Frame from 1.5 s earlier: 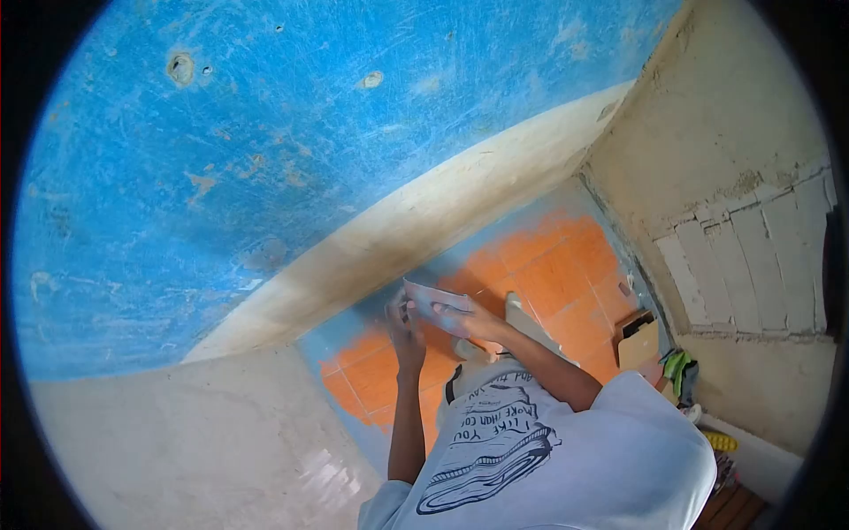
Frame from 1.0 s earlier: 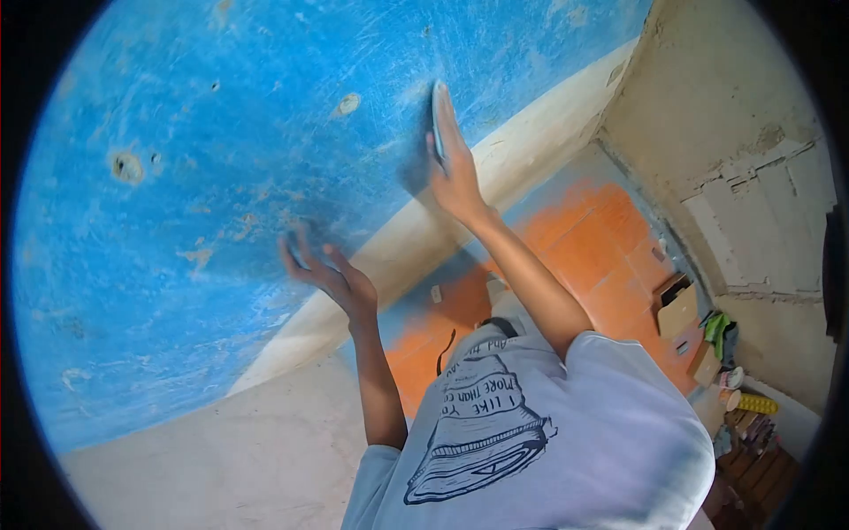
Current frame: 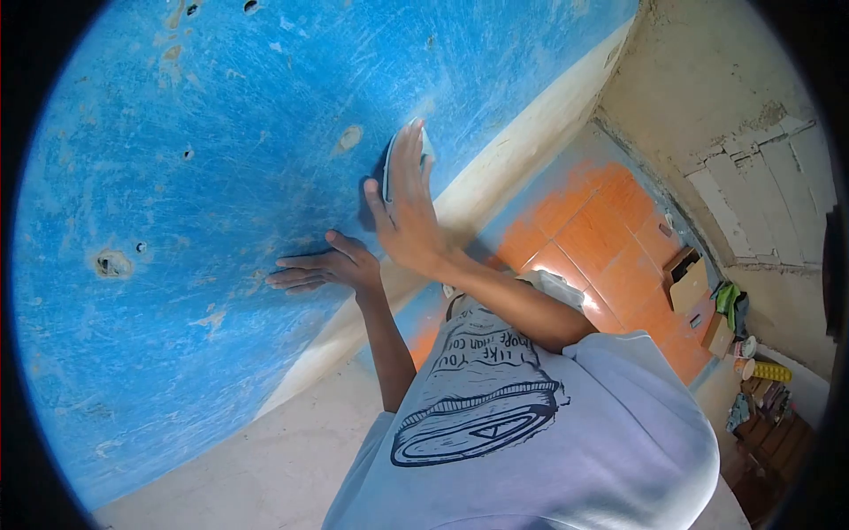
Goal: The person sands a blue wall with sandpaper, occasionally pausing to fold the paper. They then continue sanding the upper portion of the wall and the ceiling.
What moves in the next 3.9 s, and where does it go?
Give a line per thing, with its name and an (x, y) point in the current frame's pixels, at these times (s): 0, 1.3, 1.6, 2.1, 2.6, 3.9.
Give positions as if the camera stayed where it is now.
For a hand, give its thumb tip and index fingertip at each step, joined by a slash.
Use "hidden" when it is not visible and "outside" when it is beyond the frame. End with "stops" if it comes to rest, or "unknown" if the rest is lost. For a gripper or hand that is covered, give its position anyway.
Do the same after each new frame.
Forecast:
sheet of sandpaper: (409, 155) (446, 114) (431, 122) (445, 112) (399, 149) (455, 104)
left hand: (331, 228)/(274, 267) (377, 209)/(299, 255) (379, 207)/(301, 250) (382, 213)/(308, 244) (380, 213)/(310, 242) (384, 219)/(314, 244)
right hand: (378, 167)/(416, 120) (405, 127)/(447, 89) (386, 144)/(429, 100) (395, 130)/(443, 90) (363, 173)/(409, 117) (405, 113)/(453, 79)

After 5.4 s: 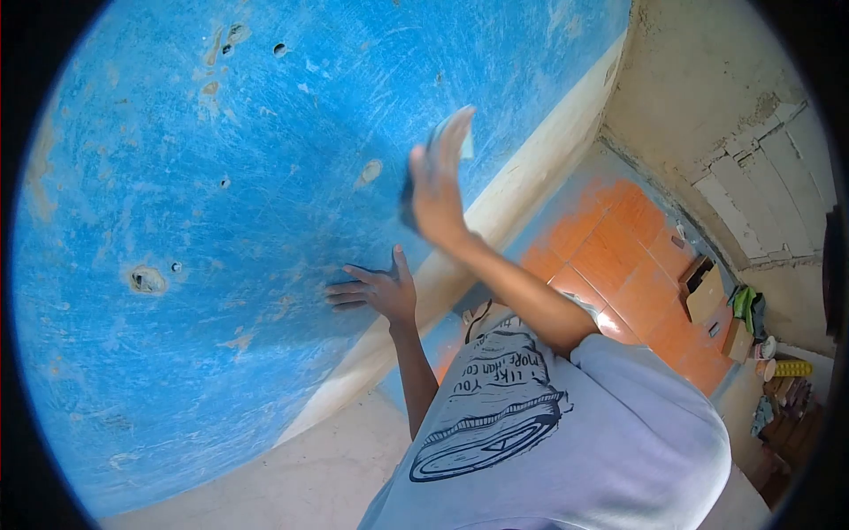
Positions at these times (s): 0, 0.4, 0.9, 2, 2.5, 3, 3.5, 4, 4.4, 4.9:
sheet of sandpaper: (458, 136) (444, 147) (454, 138) (427, 158) (454, 136) (408, 185) (451, 137) (423, 166) (455, 140) (415, 180)
right hand: (404, 161)/(451, 124) (400, 168)/(443, 126) (421, 150)/(450, 126) (399, 175)/(446, 126) (394, 189)/(434, 142) (373, 219)/(409, 163) (397, 168)/(438, 131) (396, 183)/(434, 138) (410, 148)/(449, 132) (382, 200)/(427, 149)

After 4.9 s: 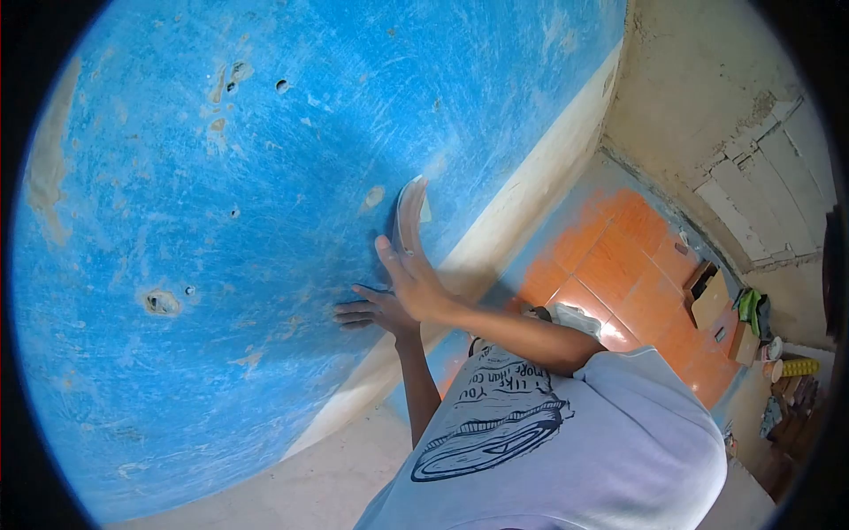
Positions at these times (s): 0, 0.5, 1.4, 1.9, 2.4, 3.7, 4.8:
sheet of sandpaper: (417, 204) (464, 154) (450, 166) (435, 188) (454, 167) (517, 396) (618, 270)
right hand: (385, 224)/(428, 173) (421, 167)/(464, 136) (410, 183)/(454, 145) (395, 213)/(436, 165) (417, 185)/(457, 145) (529, 396)/(519, 370) (643, 259)/(606, 236)

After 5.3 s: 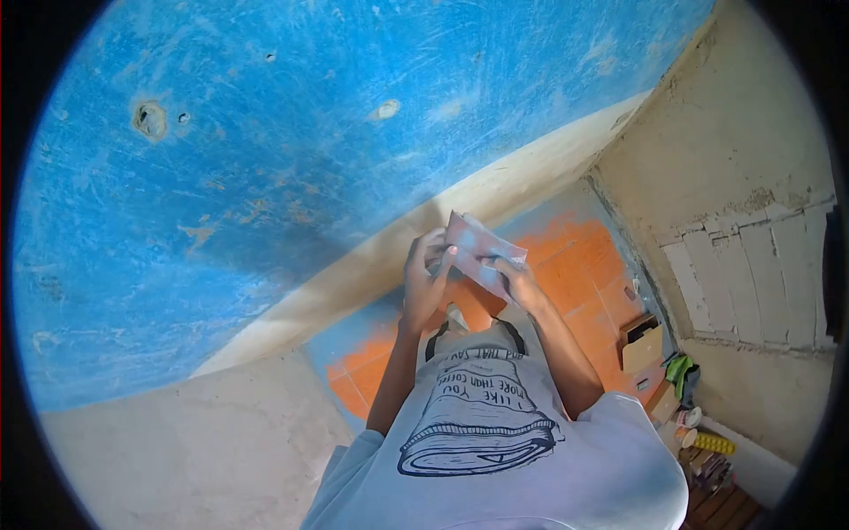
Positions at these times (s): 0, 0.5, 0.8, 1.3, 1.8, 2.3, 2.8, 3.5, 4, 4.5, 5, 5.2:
sheet of sandpaper: (482, 253) (418, 159) (445, 132) (430, 130) (406, 150) (419, 141) (453, 126) (406, 152) (427, 138) (473, 123) (449, 129) (411, 152)
left hand: (455, 251)/(444, 231) (354, 230)/(306, 222) (354, 213)/(292, 222) (360, 207)/(297, 223) unknown
right hand: (490, 259)/(478, 258) (378, 175)/(423, 127) (405, 127)/(458, 105) (404, 126)/(446, 106) (398, 133)/(433, 112) (402, 134)/(445, 109) (420, 121)/(465, 106) (421, 132)/(413, 115) (400, 136)/(435, 122) (443, 121)/(466, 109) (413, 126)/(460, 106) (382, 152)/(427, 120)

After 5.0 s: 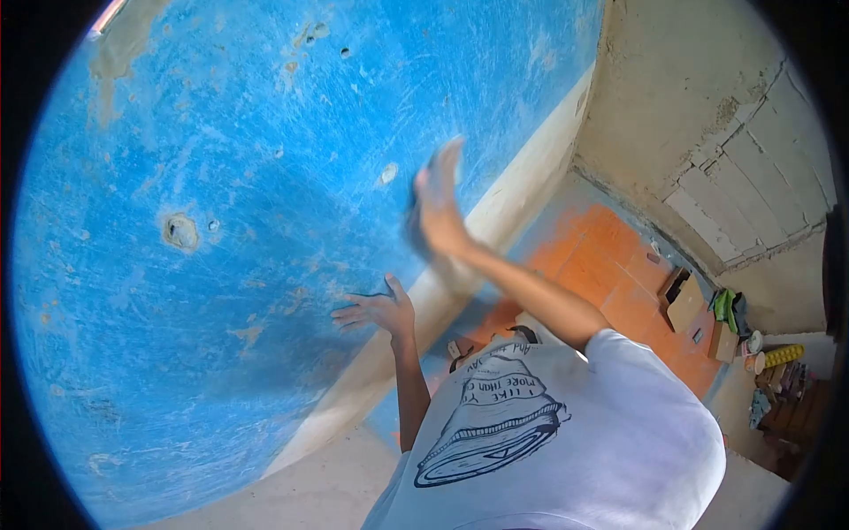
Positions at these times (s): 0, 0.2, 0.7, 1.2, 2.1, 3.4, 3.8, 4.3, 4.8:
sheet of sandpaper: (444, 174) (420, 205) (422, 196) (448, 170) (418, 202) (451, 168) (414, 205) (442, 179) (447, 171)
right hand: (414, 181)/(445, 150) (397, 213)/(422, 172) (398, 205)/(428, 164) (424, 166)/(458, 141) (403, 201)/(429, 164) (419, 171)/(451, 147) (398, 202)/(427, 162) (421, 178)/(451, 150) (427, 170)/(452, 142)

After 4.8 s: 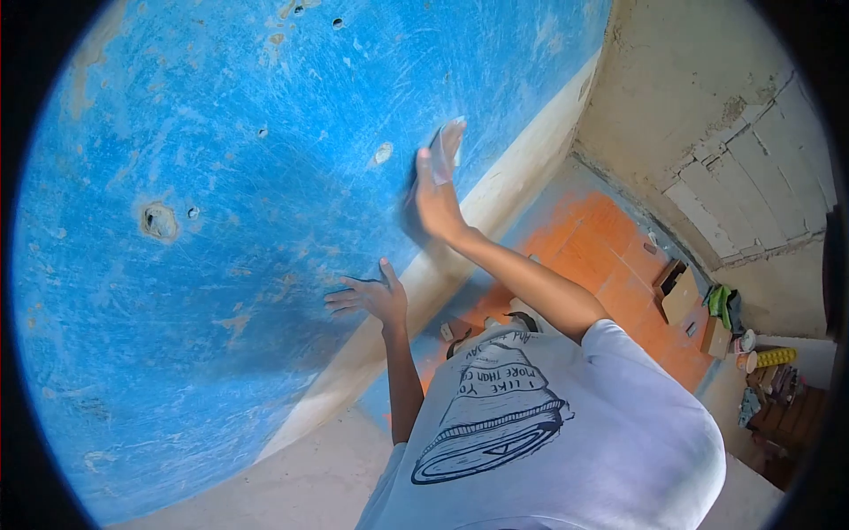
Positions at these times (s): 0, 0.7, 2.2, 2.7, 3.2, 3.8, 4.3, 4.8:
sheet of sandpaper: (446, 152) (408, 194) (447, 147) (410, 176) (433, 158) (430, 166) (450, 148) (443, 155)
right hand: (425, 151)/(451, 122) (391, 198)/(418, 151) (415, 147)/(450, 120) (390, 186)/(418, 141) (404, 167)/(437, 132) (403, 184)/(429, 142) (416, 155)/(448, 125) (408, 170)/(436, 133)

